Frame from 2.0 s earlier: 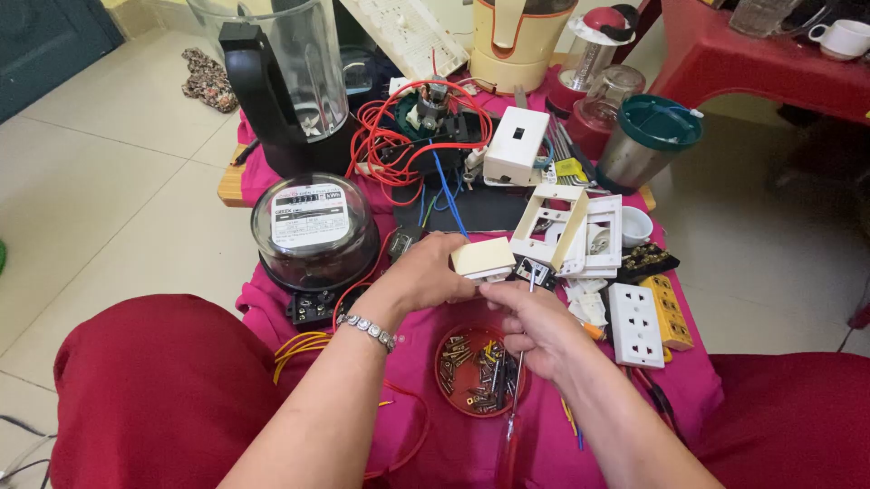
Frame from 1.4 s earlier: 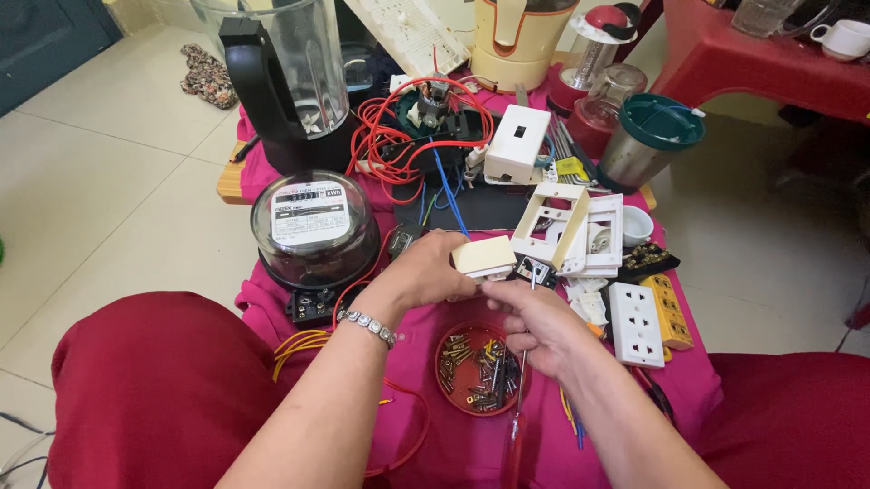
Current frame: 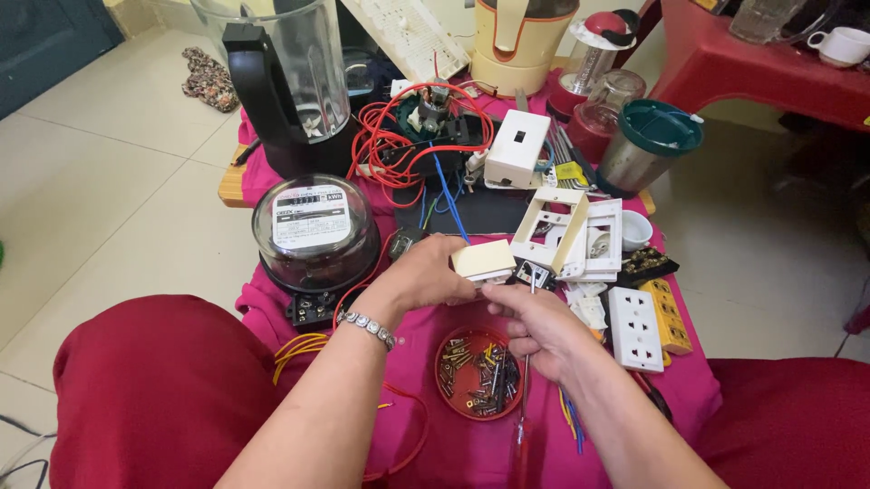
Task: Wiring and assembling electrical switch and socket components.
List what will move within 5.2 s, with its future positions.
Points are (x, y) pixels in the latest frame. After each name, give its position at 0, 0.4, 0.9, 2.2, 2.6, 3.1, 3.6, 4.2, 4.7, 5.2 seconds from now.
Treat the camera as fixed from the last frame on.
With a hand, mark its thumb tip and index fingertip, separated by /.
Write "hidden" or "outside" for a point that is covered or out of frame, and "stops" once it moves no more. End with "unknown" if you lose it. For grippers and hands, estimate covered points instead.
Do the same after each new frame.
left hand: (479, 301)/(470, 270) (476, 306)/(469, 275) (477, 305)/(469, 275) (482, 306)/(473, 286) stops

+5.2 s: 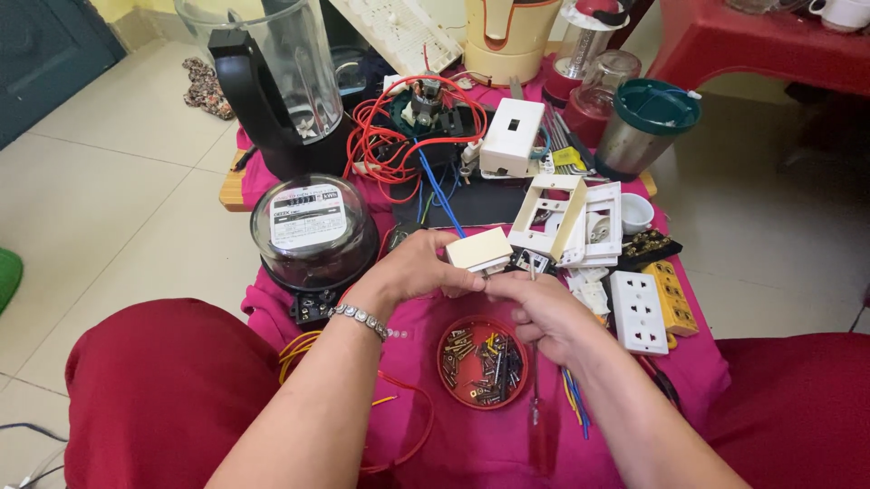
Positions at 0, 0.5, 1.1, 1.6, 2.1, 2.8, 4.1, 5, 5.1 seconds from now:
long red-handled screwdriver: (536, 372) (549, 358) (531, 372) (530, 374) (534, 374) (578, 377) (556, 379) (588, 386) (589, 387)
left hand: (480, 294)/(473, 273) (479, 294)/(471, 272) (483, 292)/(473, 270) (480, 290)/(472, 268) (479, 294)/(471, 270) (480, 277)/(461, 238) (449, 262)/(426, 203) (476, 354)/(486, 336) (474, 352)/(484, 334)
right hand: (483, 283)/(490, 288) (482, 292)/(497, 293) (481, 286)/(480, 295) (490, 277)/(486, 286) (487, 285)/(488, 290) (501, 331)/(504, 337) (485, 338)/(488, 349) (524, 320)/(520, 326) (524, 319)/(519, 325)

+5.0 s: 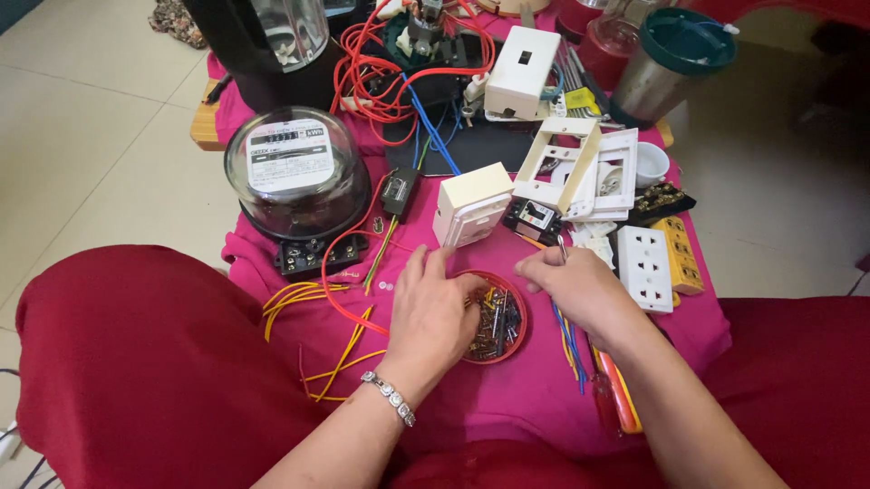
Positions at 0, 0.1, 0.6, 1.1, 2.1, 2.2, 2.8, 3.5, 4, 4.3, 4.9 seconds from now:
cream and white socket box: (472, 205) (472, 205) (472, 205) (472, 205) (472, 205) (472, 205) (473, 192) (521, 195) (496, 201) (488, 180) (467, 189)
long red-handled screwdriver: (589, 342) (589, 343) (593, 339) (564, 307) (560, 240) (563, 237) (570, 236) (606, 218) (579, 205) (534, 152) (546, 297)
left hand: (474, 308)/(485, 289) (472, 305)/(483, 287) (470, 307)/(467, 292) (563, 323)/(552, 313) (526, 223)/(509, 210) (505, 211)/(465, 190) (490, 210)/(468, 163) (468, 183)/(464, 152) (484, 229)/(412, 153) (495, 228)/(469, 123) (470, 212)/(467, 158)
right hand: (526, 274)/(521, 280) (526, 273)/(520, 280) (528, 266)/(522, 273) (531, 172)/(500, 223) (540, 274)/(529, 254) (546, 271)/(532, 255) (544, 273)/(532, 264) (607, 218)/(567, 218) (527, 221)/(545, 170) (513, 209)/(533, 153) (553, 334)/(546, 290)

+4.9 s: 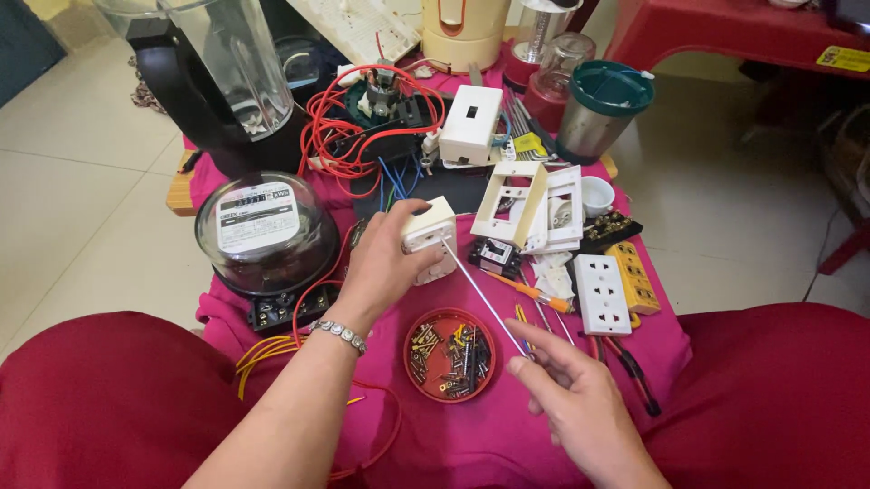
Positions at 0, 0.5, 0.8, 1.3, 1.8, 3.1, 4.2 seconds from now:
long red-handled screwdriver: (510, 334) (502, 337) (497, 337) (483, 342) (484, 340) (489, 346) (487, 350)
left hand: (432, 259)/(425, 210) (434, 258)/(415, 195) (432, 258)/(407, 189) (435, 258)/(413, 225) (435, 263)/(414, 227) (437, 266)/(416, 233) (434, 264)/(418, 216)
right hand: (518, 370)/(509, 327) (506, 359)/(501, 320) (519, 350)/(495, 324) (498, 346)/(461, 337) (496, 348)/(464, 343) (516, 359)/(502, 372) (503, 365)/(476, 354)

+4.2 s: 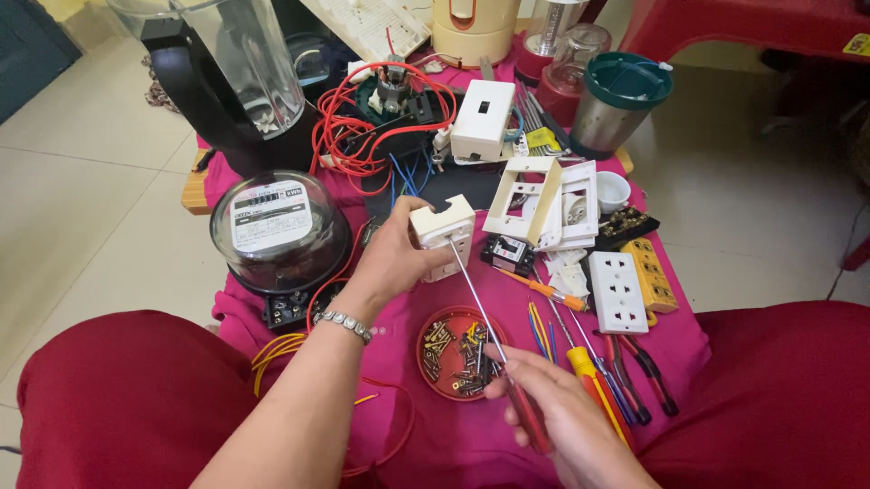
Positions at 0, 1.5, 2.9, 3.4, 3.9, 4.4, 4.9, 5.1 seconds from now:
long red-handled screwdriver: (499, 348) (504, 339) (490, 353) (499, 354) (511, 352) (511, 357) stops
left hand: (444, 260)/(428, 212) (440, 246)/(432, 215) (441, 254)/(436, 220) (443, 258)/(441, 224) stops
right hand: (516, 363)/(487, 351) (516, 361)/(502, 340) (490, 356)/(473, 367) (500, 333)/(470, 345) (502, 324)/(481, 337) (504, 318)/(474, 333) (499, 309)/(473, 322) (493, 309)/(478, 314)

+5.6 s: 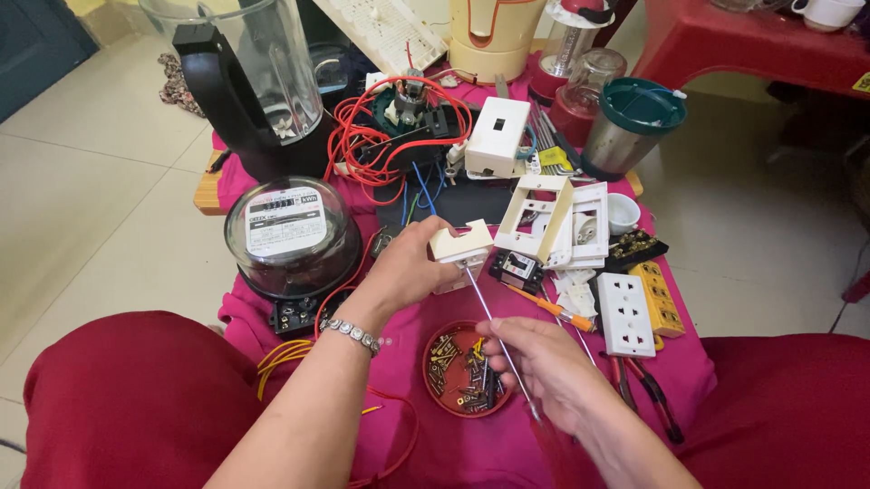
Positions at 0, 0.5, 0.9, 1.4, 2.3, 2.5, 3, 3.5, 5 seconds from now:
long red-handled screwdriver: (518, 376) (521, 377) (517, 375) (513, 376) (515, 380) (514, 381) (514, 383) (536, 379) (529, 382)
right hand: (497, 323)/(478, 332) (496, 323)/(487, 321) (492, 317)/(478, 319) (490, 312)/(475, 318) (488, 307)/(474, 312) (483, 308)/(479, 308) (480, 304)/(472, 304) (484, 293)/(476, 296) (475, 287)/(470, 294)

